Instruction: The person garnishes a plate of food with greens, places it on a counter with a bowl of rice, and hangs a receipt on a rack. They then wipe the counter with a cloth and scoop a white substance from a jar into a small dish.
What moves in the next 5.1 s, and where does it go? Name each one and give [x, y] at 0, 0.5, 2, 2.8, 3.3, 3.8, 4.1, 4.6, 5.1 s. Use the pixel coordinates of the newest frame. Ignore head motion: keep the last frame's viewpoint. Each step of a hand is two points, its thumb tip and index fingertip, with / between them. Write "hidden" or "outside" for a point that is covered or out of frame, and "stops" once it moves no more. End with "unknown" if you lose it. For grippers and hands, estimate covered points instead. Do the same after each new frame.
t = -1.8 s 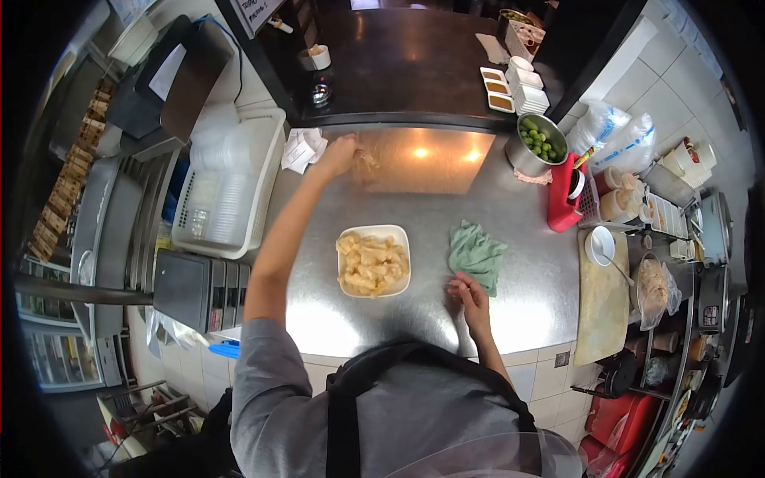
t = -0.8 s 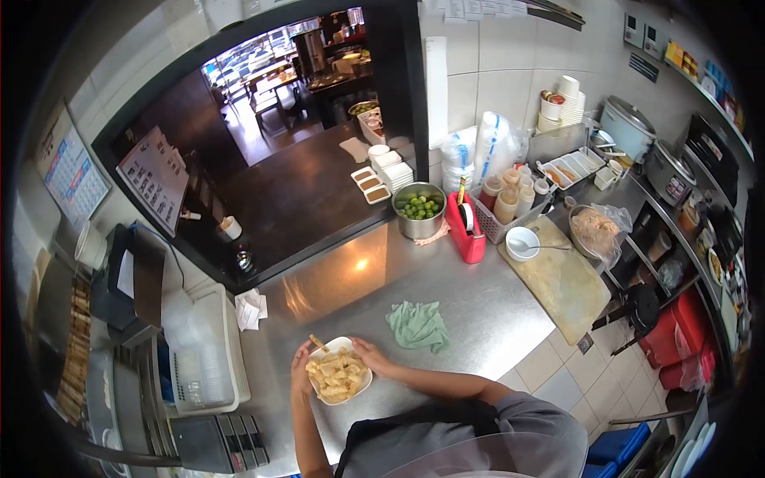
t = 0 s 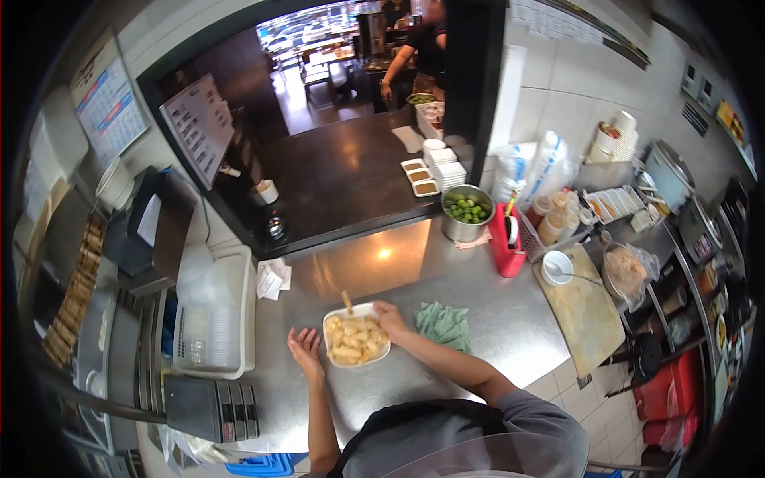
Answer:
white square plate of fried food: [356, 336] [351, 223] [343, 190] stops
green cloth: [443, 325] [443, 325] [435, 330] [512, 301] stops
mayonnaise jar: hidden hidden hidden [656, 213] [656, 213] [656, 213] [656, 213] [659, 212] [666, 237]
round yellow jar lid: hidden hidden hidden [665, 207] [665, 207] [665, 207] [665, 207] [662, 207] [671, 231]
left hand: [291, 340]/[295, 328] [296, 340]/[295, 330] [382, 342]/[370, 329] [534, 338]/[531, 313] [636, 349]/[639, 326] [659, 329]/[668, 307] [677, 301]/[677, 283] [677, 286]/[675, 270] [679, 288]/[676, 272]
right hand: [373, 304]/[368, 306] [378, 206]/[377, 206] [427, 348]/[429, 322] [519, 350]/[526, 321] [654, 335]/[649, 327] [681, 246]/[689, 235] [665, 224]/[675, 210] [662, 223]/[666, 206] [668, 242]/[676, 230]

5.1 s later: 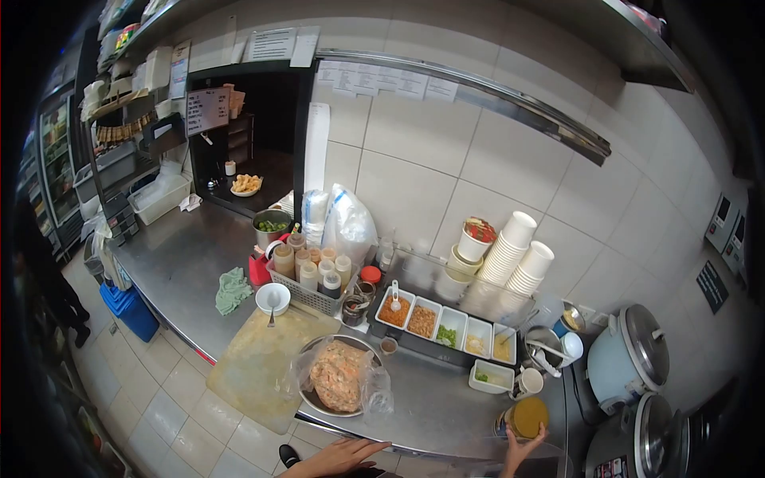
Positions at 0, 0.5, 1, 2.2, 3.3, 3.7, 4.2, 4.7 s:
mayonnaise jar: [519, 422] [454, 446] [166, 413] [147, 250] [177, 269] [189, 262] stops
round yellow jar lid: [530, 417] [482, 445] [168, 406] [154, 238] [181, 263] [184, 241] [183, 234] [177, 257]
left hand: [376, 465]/[390, 441] outside/[385, 443] [156, 425]/[160, 397] [130, 243]/[144, 237] [168, 271]/[185, 256] [169, 245]/[190, 227] [170, 232]/[193, 215] [165, 238]/[169, 241]
right hand: [510, 429]/[543, 422] [454, 471]/[499, 451] [165, 443]/[165, 381] [139, 249]/[156, 222] [167, 263]/[193, 251] [176, 265]/[207, 250] [218, 240]/[219, 238] [293, 193]/[298, 194]

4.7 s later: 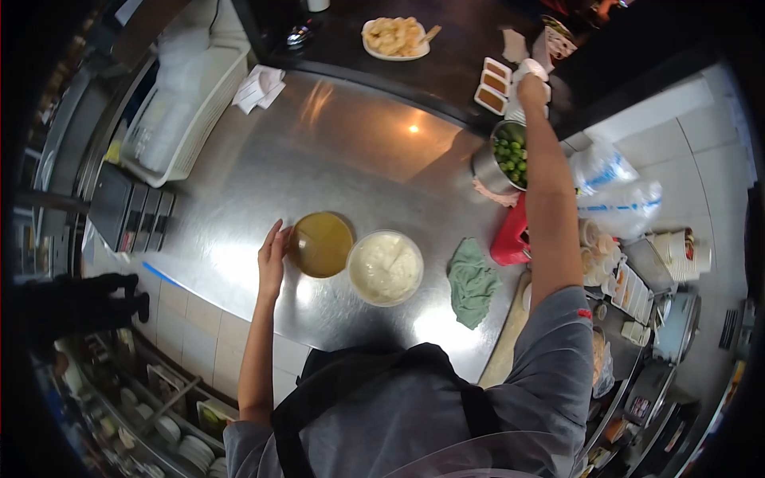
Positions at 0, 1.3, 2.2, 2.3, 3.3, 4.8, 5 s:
small white square sauce dish: [531, 72] hidden hidden hidden [432, 262] stops
white plastic spoon: [394, 256] [394, 265] [391, 312] [397, 296] [403, 289] [443, 272] [445, 267]
left hand: [280, 233]/[282, 222] [391, 311]/[360, 257] [391, 322]/[367, 268] [393, 326]/[375, 272] [397, 322]/[365, 269] unknown
right hand: [521, 82]/[524, 83] [407, 275]/[407, 270] [410, 314]/[412, 307] [410, 306]/[413, 300] [446, 292]/[439, 292] [448, 269]/[454, 267] [455, 267]/[462, 265]

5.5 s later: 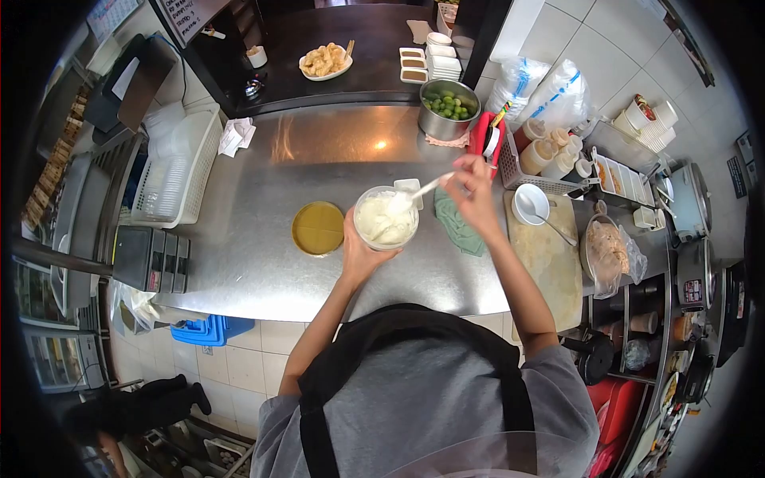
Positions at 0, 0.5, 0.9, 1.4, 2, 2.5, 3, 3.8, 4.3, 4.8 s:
mayonnaise jar: [385, 219] [387, 220] [377, 226] [377, 227] [377, 227] [377, 227] [377, 227] [374, 234] [371, 245] [348, 224]
round yellow jar lid: [318, 228] [318, 228] [318, 228] [318, 228] [319, 228] [310, 223] [295, 203] [367, 226] [370, 235] [344, 209]
white plastic spoon: [418, 192] [406, 228] [426, 175] [416, 186] [409, 190] [381, 227] hidden hidden hidden hidden
left hand: [399, 249]/[357, 206] [401, 250]/[359, 208] [396, 254]/[351, 216] [369, 265]/[333, 217] [295, 234]/[291, 233] [283, 226]/[280, 223] [269, 216]/[261, 208] [379, 263]/[337, 219] [377, 273]/[359, 221] [354, 247]/[336, 199]
right hand: [442, 185]/[447, 183] [434, 216]/[432, 218] [462, 168]/[461, 178] [422, 185]/[425, 180] [431, 185]/[433, 182] [385, 216]/[385, 209] [344, 208]/[347, 168] [390, 276]/[342, 244] [400, 274]/[342, 255] [363, 260]/[323, 211]

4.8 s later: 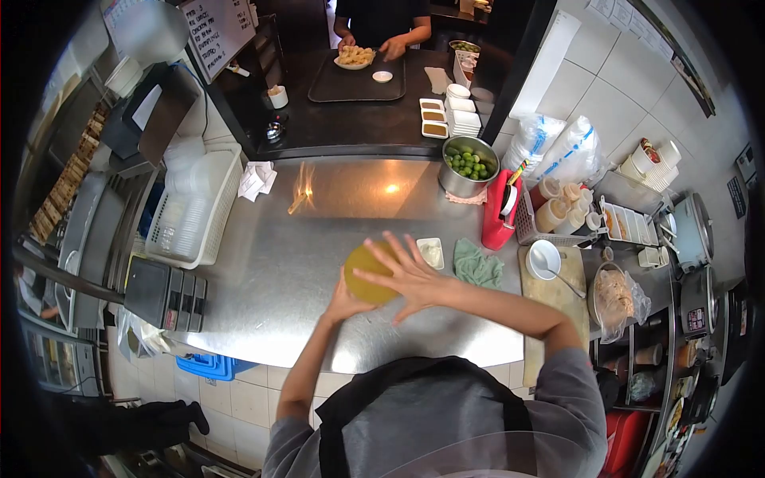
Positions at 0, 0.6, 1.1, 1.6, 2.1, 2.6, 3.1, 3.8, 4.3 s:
mayonnaise jar: [372, 281] [373, 252] [385, 242] stops
round yellow jar lid: [374, 272] [377, 234] [382, 229] stops
small white square sauce dish: [429, 253] [429, 253] [428, 251] [412, 167] [427, 143] [438, 138] [414, 116] [381, 88] [381, 88]
wooden clothespin: [299, 202] [299, 202] [299, 196] [328, 204] [333, 205] [330, 205] [322, 205] [252, 259] [117, 229]
left hand: [379, 305]/[362, 257] [381, 268]/[366, 241] [307, 199]/[300, 182] [326, 212]/[331, 199] [328, 213]/[333, 202] [326, 215]/[332, 201] [324, 207]/[322, 198] [252, 244]/[258, 229] [113, 229]/[111, 212]
right hand: [392, 322]/[356, 276] [347, 265]/[357, 211] [435, 271]/[422, 227] [403, 178]/[421, 154] [412, 143]/[437, 133] [421, 138]/[445, 130] [419, 123]/[450, 132] [257, 243]/[247, 238] [125, 242]/[123, 239]

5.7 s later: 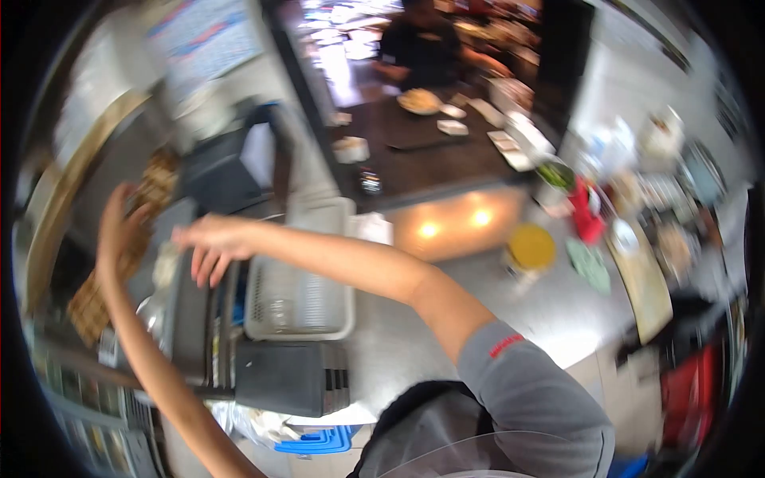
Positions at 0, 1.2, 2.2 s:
mayonnaise jar: [526, 257] [530, 290] [624, 370]
round yellow jar lid: [532, 246] [542, 283] [659, 371]
left hand: [141, 206]/[131, 185] [660, 421]/[672, 400] [646, 342]/[648, 355]
right hand: [177, 233]/[182, 250] [534, 315]/[548, 264] [647, 393]/[674, 356]

